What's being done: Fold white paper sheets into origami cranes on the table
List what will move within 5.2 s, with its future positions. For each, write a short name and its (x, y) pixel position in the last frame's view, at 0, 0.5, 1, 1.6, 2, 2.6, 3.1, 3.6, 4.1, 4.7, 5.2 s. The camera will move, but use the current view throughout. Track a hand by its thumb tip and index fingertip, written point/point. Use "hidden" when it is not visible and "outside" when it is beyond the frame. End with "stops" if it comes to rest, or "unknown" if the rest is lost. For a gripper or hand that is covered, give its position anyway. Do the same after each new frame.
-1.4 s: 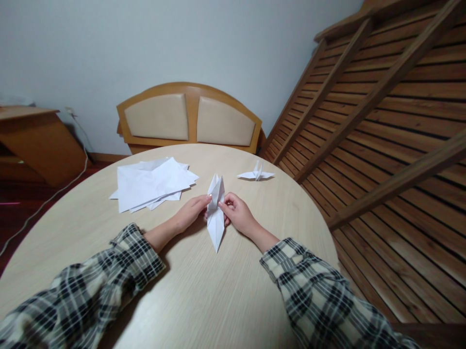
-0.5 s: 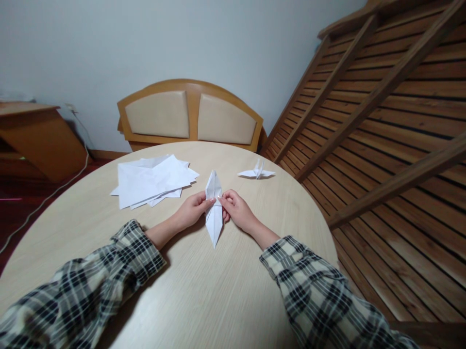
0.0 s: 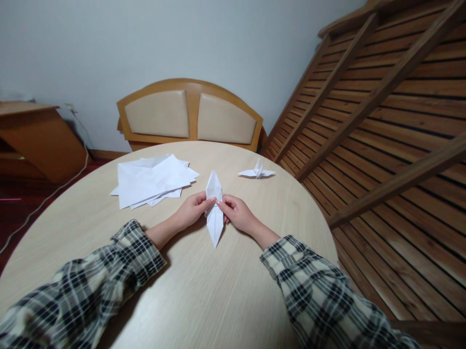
partly folded white paper crane: (215, 208) (213, 213) (213, 218) (212, 218) (211, 223) (209, 226) (212, 224) (214, 207) (213, 205) (218, 204) (216, 202)
left hand: (217, 200)/(215, 205) (217, 201)/(213, 209) (220, 206)/(220, 215) (218, 202)/(216, 213) (220, 206)/(214, 218) (219, 209)/(210, 219) (222, 212)/(215, 221) (220, 203)/(219, 209) (217, 199)/(217, 204) (218, 200)/(212, 209) (216, 197)/(211, 204)
right hand: (215, 202)/(219, 211) (214, 203)/(217, 211) (216, 202)/(218, 208) (216, 202)/(218, 208) (220, 196)/(222, 208) (220, 196)/(224, 207) (228, 189)/(230, 200) (221, 193)/(223, 205) (217, 198)/(223, 210) (220, 196)/(227, 209) (221, 196)/(225, 203)

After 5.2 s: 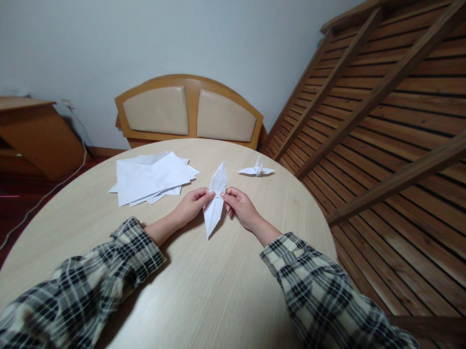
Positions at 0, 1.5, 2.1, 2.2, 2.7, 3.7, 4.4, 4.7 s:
partly folded white paper crane: (216, 200) (212, 204) (211, 201) (211, 201) (211, 200) (214, 189) stops
right hand: (221, 193)/(225, 200) (221, 203)/(214, 195) (219, 203)/(214, 193) (218, 204)/(215, 194) (217, 205)/(216, 199) (215, 199)/(221, 202) (217, 198)/(224, 196) (217, 198)/(222, 200)

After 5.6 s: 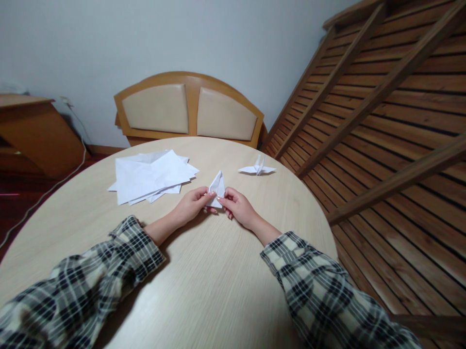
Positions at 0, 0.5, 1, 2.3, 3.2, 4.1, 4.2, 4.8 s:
partly folded white paper crane: (216, 192) (213, 197) (214, 199) (217, 210) (219, 211) (212, 189) (212, 189) (215, 190)
left hand: (218, 195)/(217, 202) (216, 192)/(214, 204) (216, 192)/(214, 207) (221, 209)/(218, 216) (223, 210)/(220, 216) (214, 188)/(213, 197) (215, 189)/(214, 196) (217, 196)/(206, 183)
right hand: (217, 199)/(222, 202) (214, 205)/(218, 206) (214, 202)/(219, 210) (219, 193)/(224, 204) (225, 186)/(226, 202) (217, 199)/(219, 201) stops

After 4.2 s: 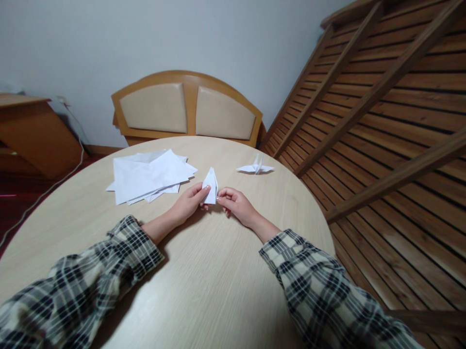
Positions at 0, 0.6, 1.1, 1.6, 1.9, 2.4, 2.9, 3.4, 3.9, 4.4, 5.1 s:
left hand: (213, 188)/(212, 195) (215, 195)/(204, 182) (218, 196)/(216, 196) (217, 198)/(214, 200) (216, 196)/(212, 200) (214, 193)/(210, 196) (212, 192)/(210, 196) (213, 193)/(210, 196) (212, 193)/(207, 181) (212, 190)/(207, 201) (215, 194)/(212, 202)
right hand: (216, 199)/(218, 200) (217, 200)/(219, 200) (215, 199)/(221, 198) (214, 200)/(221, 196) (215, 198)/(220, 195) (217, 195)/(221, 187) (216, 194)/(218, 191) (217, 195)/(222, 192) (217, 195)/(221, 191) (216, 196)/(221, 194) (218, 194)/(219, 196)

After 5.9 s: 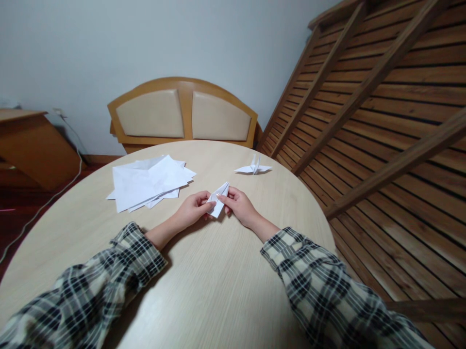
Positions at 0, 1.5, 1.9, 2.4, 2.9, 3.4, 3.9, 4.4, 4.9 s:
partly folded white paper crane: (218, 201) (209, 189) (210, 189) stops
left hand: (219, 204)/(215, 206) (214, 195)/(211, 194) (214, 197)/(211, 196) (216, 199)/(212, 196) (216, 200)/(215, 195) stops

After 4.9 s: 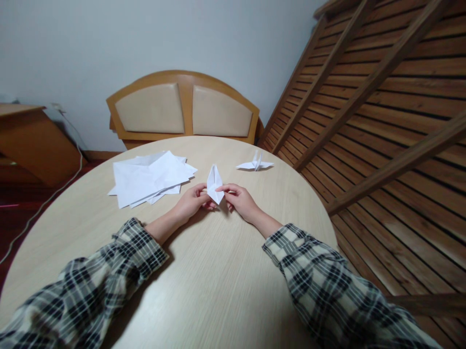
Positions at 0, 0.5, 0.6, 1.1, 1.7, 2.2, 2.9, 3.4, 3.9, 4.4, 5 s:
right hand: (223, 195)/(216, 191) (223, 195)/(218, 193) (223, 194)/(218, 192) (223, 194)/(218, 193) (221, 195)/(217, 194) (220, 191)/(225, 187) (216, 190)/(221, 198) (218, 191)/(221, 198) (222, 188)/(224, 195) (219, 188)/(223, 196) (217, 193)/(219, 196)

